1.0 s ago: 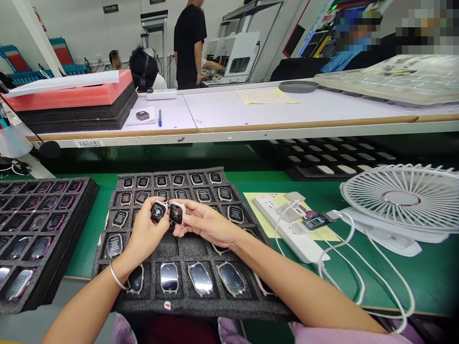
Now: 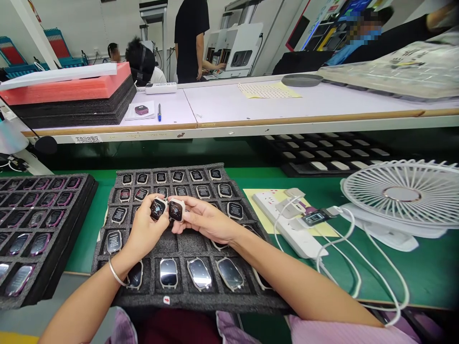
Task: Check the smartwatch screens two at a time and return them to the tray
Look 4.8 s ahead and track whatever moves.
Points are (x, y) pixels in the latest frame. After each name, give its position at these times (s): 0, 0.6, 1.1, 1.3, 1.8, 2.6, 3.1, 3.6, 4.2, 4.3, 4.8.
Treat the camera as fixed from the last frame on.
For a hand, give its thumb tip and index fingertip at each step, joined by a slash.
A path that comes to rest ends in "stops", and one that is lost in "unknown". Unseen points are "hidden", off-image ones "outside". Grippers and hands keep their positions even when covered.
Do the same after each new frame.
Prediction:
silver smartwatch body: (176, 210) (176, 210) (177, 211) (177, 210) (177, 210) (184, 203) (183, 205) (179, 208) stops
left hand: (166, 211)/(164, 198) (167, 211)/(164, 198) (167, 211)/(164, 199) (167, 212)/(164, 198) (167, 211)/(164, 198) (161, 198)/(164, 193) (162, 202)/(161, 196) (166, 209)/(160, 198) stops
right hand: (182, 214)/(167, 200) (183, 215)/(167, 201) (183, 215)/(167, 201) (182, 215)/(167, 201) (182, 215)/(168, 201) (186, 196)/(177, 194) (182, 210)/(178, 196) (184, 211)/(173, 195) (184, 213)/(172, 199) stops

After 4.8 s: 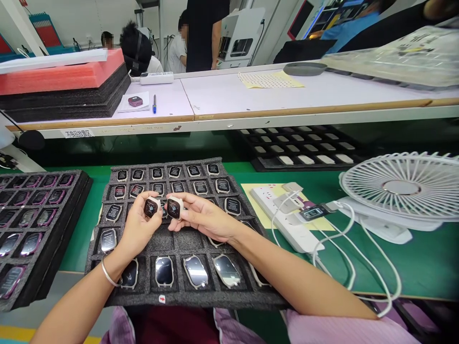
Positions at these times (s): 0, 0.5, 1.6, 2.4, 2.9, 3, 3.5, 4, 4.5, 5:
silver smartwatch body: (151, 207) (153, 208) (153, 208) (153, 208) (153, 207) (154, 205) (160, 205) stops
right hand: (180, 212)/(167, 198) (180, 213)/(166, 198) (180, 214)/(166, 199) (179, 214)/(167, 199) (181, 211)/(167, 196) (181, 204)/(170, 191) (181, 197)/(173, 194) (179, 211)/(173, 197) (178, 212)/(173, 198) (179, 216)/(174, 196)

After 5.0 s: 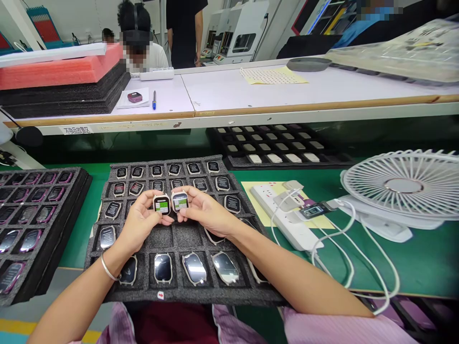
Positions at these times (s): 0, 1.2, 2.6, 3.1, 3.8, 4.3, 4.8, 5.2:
silver smartwatch body: (162, 204) (164, 208) (156, 205) (151, 205) (141, 203) (155, 199) stops
silver smartwatch body: (180, 202) (182, 203) (181, 201) (208, 268) (198, 198) (175, 194) (177, 198) (176, 198)
right hand: (178, 213)/(173, 194) (178, 209)/(174, 197) (179, 211)/(174, 191) (215, 301)/(190, 242) (210, 225)/(186, 179) (178, 200)/(170, 185) (180, 204)/(171, 189) (179, 204)/(172, 189)

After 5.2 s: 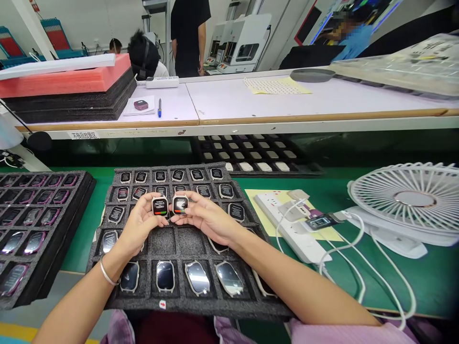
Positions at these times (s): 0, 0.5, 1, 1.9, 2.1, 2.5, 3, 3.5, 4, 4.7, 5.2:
silver smartwatch body: (160, 206) (160, 206) (161, 207) (161, 207) (161, 208) (165, 208) (165, 209) (160, 196) (152, 188) (156, 168) (137, 26)
silver smartwatch body: (180, 204) (180, 204) (181, 205) (180, 204) (181, 205) (183, 206) (183, 206) (183, 197) (194, 182) (190, 162) outside
left hand: (165, 219)/(160, 197) (165, 214)/(161, 195) (165, 216)/(162, 196) (169, 218)/(163, 195) (170, 216)/(163, 196) (166, 214)/(165, 195) (165, 213)/(166, 197) (159, 199)/(161, 180) (154, 196)/(152, 170) (158, 180)/(157, 144) (168, 62)/outside
right hand: (183, 211)/(176, 195) (183, 209)/(176, 195) (183, 215)/(176, 194) (181, 214)/(175, 194) (179, 214)/(174, 196) (181, 213)/(175, 195) (180, 214)/(175, 197) (184, 196)/(177, 184) (189, 193)/(187, 171) (196, 145)/(184, 144) (225, 30)/outside

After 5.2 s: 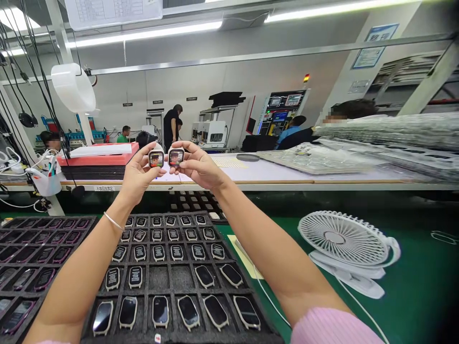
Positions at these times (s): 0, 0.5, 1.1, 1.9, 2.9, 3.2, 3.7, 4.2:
silver smartwatch body: (156, 160) (157, 158) (161, 186) (161, 153) (159, 157) (161, 157) (161, 157) (162, 173)
silver smartwatch body: (176, 158) (176, 156) (181, 185) (181, 152) (178, 156) (180, 156) (180, 156) (180, 172)
left hand: (165, 169)/(157, 144) (166, 167)/(158, 143) (172, 195)/(163, 171) (172, 164)/(162, 136) (169, 167)/(161, 141) (169, 166)/(161, 141) (170, 167)/(162, 142) (172, 182)/(162, 158)
right hand: (179, 166)/(173, 148) (178, 165)/(173, 145) (180, 193)/(176, 174) (181, 163)/(176, 140) (180, 165)/(176, 145) (180, 165)/(175, 144) (181, 166)/(175, 145) (180, 183)/(176, 163)

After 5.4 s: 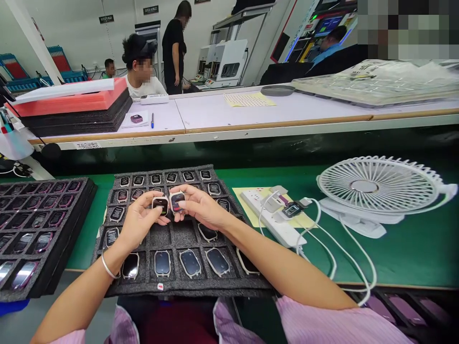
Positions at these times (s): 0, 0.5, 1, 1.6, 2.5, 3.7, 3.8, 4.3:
silver smartwatch body: (160, 204) (158, 205) (158, 208) (159, 211) (161, 216) (159, 232) stops
silver smartwatch body: (178, 202) (175, 201) (176, 203) (178, 206) (176, 207) hidden hidden (184, 232)
silver smartwatch body: (208, 232) (208, 232) (208, 232) (208, 232) (208, 232) (214, 231) (217, 234) (152, 193)
silver smartwatch body: hidden hidden hidden hidden hidden (240, 230) (241, 231) (172, 199)
left hand: (165, 206)/(161, 195) (162, 208)/(159, 194) (155, 201)/(158, 196) (156, 203)/(159, 200) (168, 227)/(164, 207) (215, 240)/(212, 232) (213, 238)/(211, 233) (162, 192)/(159, 189)
right hand: (177, 204)/(171, 193) (179, 210)/(171, 193) (177, 202)/(172, 194) (176, 209)/(172, 199) (177, 220)/(169, 196) (232, 232)/(234, 229) (233, 230)/(233, 229) (175, 196)/(168, 191)

